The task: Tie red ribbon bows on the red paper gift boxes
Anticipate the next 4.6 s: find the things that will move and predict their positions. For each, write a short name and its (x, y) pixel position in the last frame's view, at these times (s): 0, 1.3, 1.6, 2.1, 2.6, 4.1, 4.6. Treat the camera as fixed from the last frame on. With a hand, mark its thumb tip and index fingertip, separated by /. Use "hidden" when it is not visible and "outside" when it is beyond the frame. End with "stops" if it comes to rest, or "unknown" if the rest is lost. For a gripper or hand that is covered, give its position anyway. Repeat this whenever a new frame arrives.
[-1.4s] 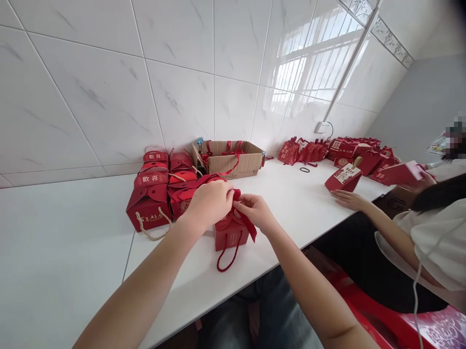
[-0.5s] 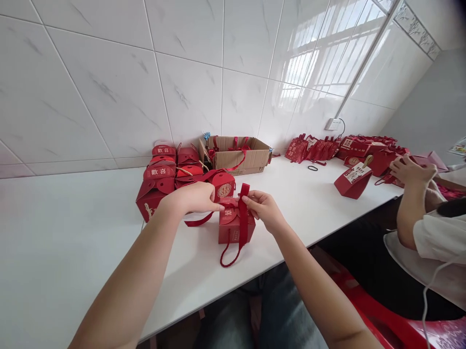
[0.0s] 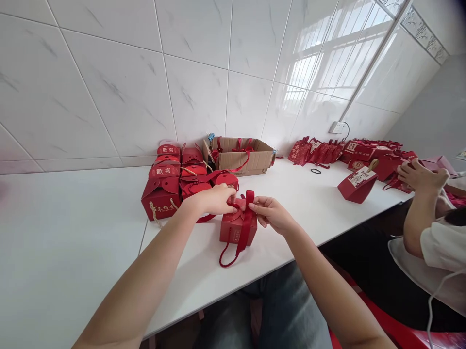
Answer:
left hand: (237, 210)/(232, 206) (243, 190)/(235, 187) (236, 201)/(240, 194) (233, 203)/(241, 194) (241, 195)/(244, 188) (249, 208)/(245, 210) (243, 208)/(246, 212)
right hand: (250, 204)/(247, 209) (238, 206)/(237, 210) (240, 204)/(243, 200) (242, 204)/(243, 207) (245, 200)/(246, 210) (250, 203)/(245, 214) (251, 207)/(248, 217)

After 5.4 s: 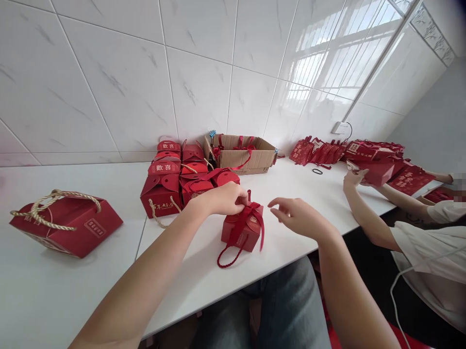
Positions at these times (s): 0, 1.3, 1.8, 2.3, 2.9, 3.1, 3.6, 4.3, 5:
left hand: (241, 208)/(246, 210) (240, 210)/(239, 212) (237, 213)/(246, 208) (238, 213)/(238, 211) (239, 208)/(243, 208) (240, 206)/(241, 209) (241, 204)/(240, 208) (245, 203)/(246, 201) (234, 204)/(236, 203)
right hand: (271, 208)/(264, 209) (256, 211)/(247, 211) (256, 210)/(248, 207) (257, 210)/(243, 207) (257, 209)/(250, 198) (258, 205)/(255, 199) (256, 205)/(259, 207) (256, 203)/(260, 205) (266, 212)/(247, 210)

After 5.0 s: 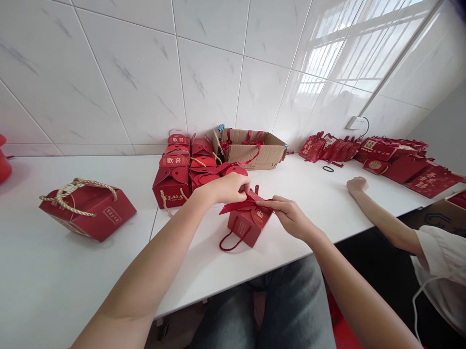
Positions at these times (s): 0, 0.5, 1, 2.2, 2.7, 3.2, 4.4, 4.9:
red satin ribbon: (251, 201) (262, 201) (264, 204) (263, 204) (262, 203) (254, 202) stops
left hand: (243, 198)/(244, 197) (260, 198)/(258, 200) (258, 203)/(255, 204) (258, 203)/(254, 205) (257, 202)/(254, 204) (257, 184)/(247, 187) (247, 189)/(247, 192) (259, 189)/(252, 195)
right hand: (275, 207)/(256, 204) (272, 196)/(266, 189) (271, 213)/(275, 208) (269, 218)/(261, 218) (272, 220)/(265, 223) (267, 192)/(264, 192) (270, 188)/(266, 194) (273, 201)/(272, 202)

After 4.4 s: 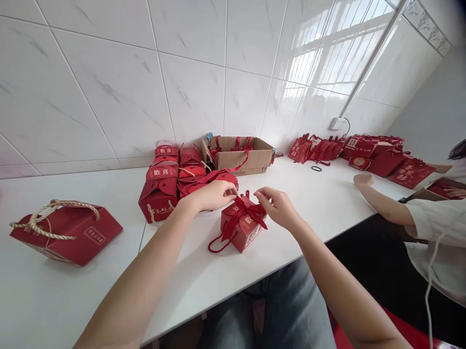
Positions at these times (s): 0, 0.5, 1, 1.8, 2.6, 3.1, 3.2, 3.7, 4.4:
red satin ribbon: (245, 209) (244, 209) (243, 209) (247, 210) (248, 208) (248, 205) (248, 206) (249, 208) (307, 163)
left hand: (236, 197)/(236, 199) (247, 196)/(240, 202) (249, 199)/(237, 202) (245, 199)/(236, 200) (246, 199)/(235, 199) (243, 199)/(236, 198) (244, 199)/(238, 198) (254, 199)/(243, 197) (238, 227)/(226, 222)
right hand: (257, 194)/(255, 200) (262, 207)/(262, 207) (265, 212)/(246, 206) (263, 219)/(240, 210) (266, 220)/(243, 212) (265, 209)/(249, 193) (264, 202)/(255, 189) (263, 195)/(266, 190) (258, 245)/(272, 204)

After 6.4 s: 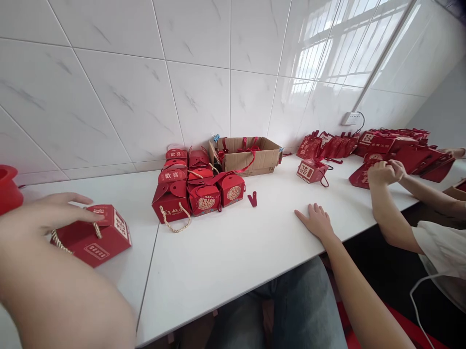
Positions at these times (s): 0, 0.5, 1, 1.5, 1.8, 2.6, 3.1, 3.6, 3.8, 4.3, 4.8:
red gift box with gold rope handles: hidden hidden (233, 245) (241, 242) (252, 224) (263, 223) (264, 226) (263, 225) (265, 224) (259, 216) (253, 220)

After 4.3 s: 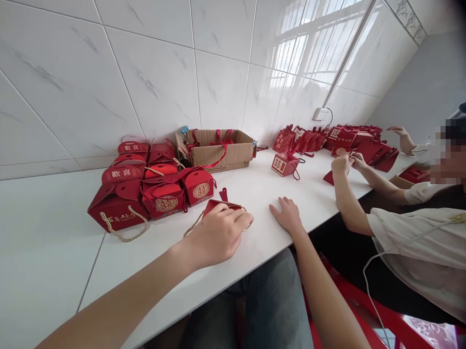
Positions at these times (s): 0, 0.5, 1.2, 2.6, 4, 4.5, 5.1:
red gift box with gold rope handles: (221, 219) (218, 223) (220, 207) (210, 214) (211, 212) (211, 208) (207, 204)
red satin ribbon: (176, 176) (176, 176) (176, 176) (171, 178) (173, 177) (198, 192) (239, 215)
left hand: (241, 229)/(251, 225) (248, 243)/(248, 234) (231, 209)/(233, 191) (210, 227)/(201, 199) (210, 225)/(204, 199) (213, 228)/(201, 198) (214, 218)/(198, 196)
right hand: (271, 206)/(279, 199) (277, 200)/(274, 197) (254, 205)/(254, 198) (180, 186)/(180, 189) (181, 181)/(176, 189) unknown

